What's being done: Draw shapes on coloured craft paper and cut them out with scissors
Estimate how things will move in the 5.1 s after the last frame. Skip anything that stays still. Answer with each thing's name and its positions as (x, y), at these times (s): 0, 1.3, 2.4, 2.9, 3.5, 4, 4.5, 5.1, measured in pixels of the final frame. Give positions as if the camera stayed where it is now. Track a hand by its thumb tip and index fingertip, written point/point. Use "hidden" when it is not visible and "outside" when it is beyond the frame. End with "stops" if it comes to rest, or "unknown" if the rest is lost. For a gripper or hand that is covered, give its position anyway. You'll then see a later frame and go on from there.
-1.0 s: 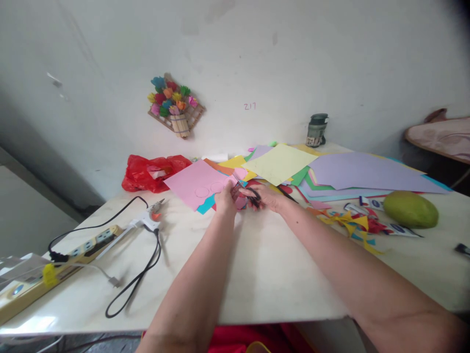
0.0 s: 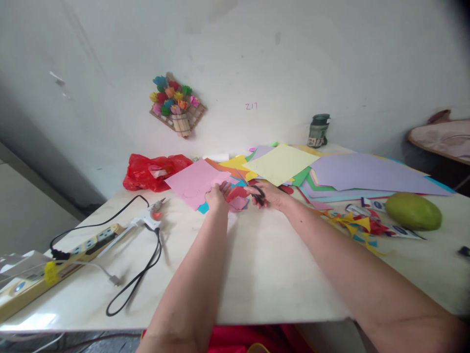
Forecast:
black-handled scissors: (255, 192) (250, 193) (251, 194) (250, 194) (248, 201) (247, 191) (246, 195) (246, 197)
small pink paper piece with drawn circles: (213, 187) (222, 186) (224, 187) (220, 184) (203, 189) (218, 180) (223, 182) (223, 183)
left hand: (218, 185)/(218, 182) (234, 183)/(233, 183) (236, 185)/(235, 185) (216, 183)/(220, 185) (208, 184)/(211, 188) (217, 181)/(217, 182) (227, 180)/(228, 181) (227, 181)/(227, 181)
right hand: (246, 187)/(249, 195) (243, 187)/(248, 198) (243, 189)/(248, 197) (242, 190)/(249, 198) (236, 197)/(242, 204) (243, 186)/(244, 199) (239, 188)/(239, 197) (239, 188)/(239, 196)

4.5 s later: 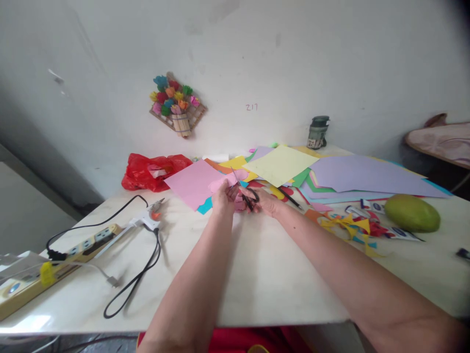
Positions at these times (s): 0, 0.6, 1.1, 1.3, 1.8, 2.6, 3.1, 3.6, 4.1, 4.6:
small pink paper piece with drawn circles: (223, 182) (223, 183) (223, 184) (223, 184) (223, 184) (225, 184) (223, 189) (212, 185) (225, 181) (230, 185)
left hand: (227, 181)/(228, 182) (227, 181)/(227, 182) (226, 182)/(227, 182) (226, 182)/(226, 182) (225, 183)/(226, 183) (216, 185)/(219, 186) (216, 188)/(215, 191) (214, 186)/(213, 185) (221, 183)/(219, 182) (227, 185)/(225, 183)

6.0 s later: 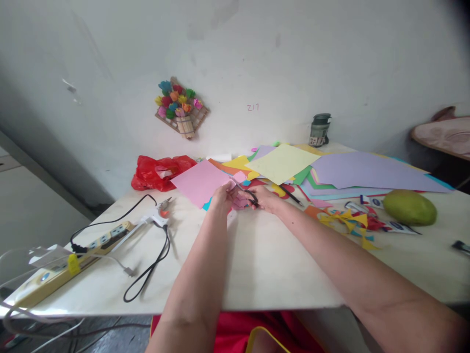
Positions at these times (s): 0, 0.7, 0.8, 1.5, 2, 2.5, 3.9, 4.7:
black-handled scissors: (248, 194) (248, 193) (248, 193) (247, 192) (247, 190) (249, 190) (267, 182) (274, 179)
left hand: (231, 183)/(231, 183) (235, 187)/(237, 178) (233, 186)/(236, 178) (227, 179)/(226, 173) (230, 182)/(228, 170) (232, 180)/(231, 183) (255, 207)/(247, 185) (259, 206)/(250, 184)
right hand: (238, 194)/(245, 199) (239, 191)/(245, 197) (240, 190)/(244, 197) (246, 186)/(244, 195) (249, 186)/(246, 194) (252, 184)/(248, 194) (260, 177)/(261, 183) (266, 173)/(269, 180)

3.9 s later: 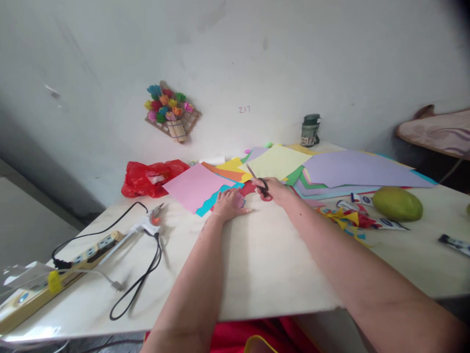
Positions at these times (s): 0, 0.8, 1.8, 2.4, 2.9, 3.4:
black-handled scissors: (259, 184) (266, 181) (245, 196) (243, 182) (236, 193) (235, 192)
left hand: (249, 209)/(240, 187) (253, 209)/(243, 187) (217, 193)/(217, 185) (218, 193)/(216, 185) unknown
right hand: (252, 179)/(254, 185) (259, 175)/(261, 181) (244, 197)/(243, 191) (243, 186)/(247, 186) (240, 198)/(237, 191) (241, 198)/(238, 190)

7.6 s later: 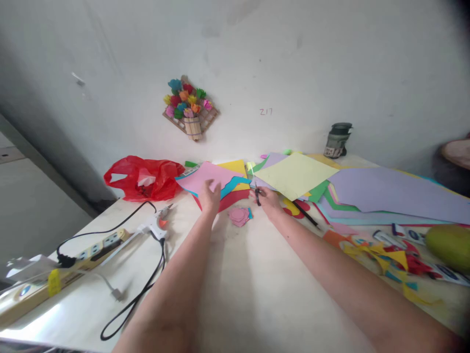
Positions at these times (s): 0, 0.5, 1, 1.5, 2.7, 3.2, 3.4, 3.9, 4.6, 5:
black-handled scissors: (256, 189) (272, 193) (295, 192) (292, 196) (281, 223) stops
stack of pink, blue and red sheets: (209, 180) (215, 196) stops
pale yellow paper sheet: (296, 175) (296, 175) (296, 175) (296, 175) (297, 175) (298, 173) (299, 172) (257, 186) (256, 191) (254, 189)
pile of pink paper circles: (239, 217) (250, 216) (258, 222) stops
left hand: (218, 183)/(213, 180) (262, 223)/(259, 204) (250, 193)/(249, 196) (233, 188)/(241, 191) (263, 199)/(262, 205) (258, 194)/(259, 200) (256, 192)/(257, 197) (241, 187)/(250, 187) (242, 189)/(245, 186) (247, 189)/(246, 185)
right hand: (251, 191)/(253, 189) (263, 189)/(263, 189) (284, 186)/(285, 186) (280, 197)/(281, 196) (296, 196)/(296, 196) (298, 188)/(302, 189) (301, 184)/(304, 184) (281, 202)/(283, 197) (273, 193)/(273, 190) (273, 188)/(270, 188)

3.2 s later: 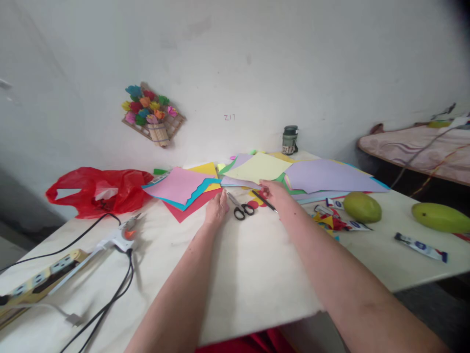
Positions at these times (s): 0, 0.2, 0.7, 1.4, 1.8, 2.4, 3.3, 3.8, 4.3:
black-handled scissors: (239, 208) (239, 208) (239, 208) (239, 208) (239, 208) (236, 209) (258, 197) (244, 205) (239, 206)
pale yellow paper sheet: (257, 169) (257, 168) (223, 183) (224, 188) (222, 186) (207, 184) (210, 189) (211, 190) (214, 191)
left hand: (225, 191)/(228, 197) (223, 189)/(226, 194) (210, 187)/(219, 186) (210, 187)/(213, 185) (214, 187)/(214, 184) (197, 187)/(196, 183) (197, 191)/(194, 189) (200, 191)/(196, 186) (203, 190)/(199, 184)
right hand: (259, 182)/(262, 182) (261, 178)/(263, 177) (244, 194)/(246, 190) (239, 188)/(239, 186) (238, 183)/(237, 184) (242, 211)/(239, 208) (259, 199)/(263, 203) (247, 209)/(248, 212) (242, 210)/(244, 213)

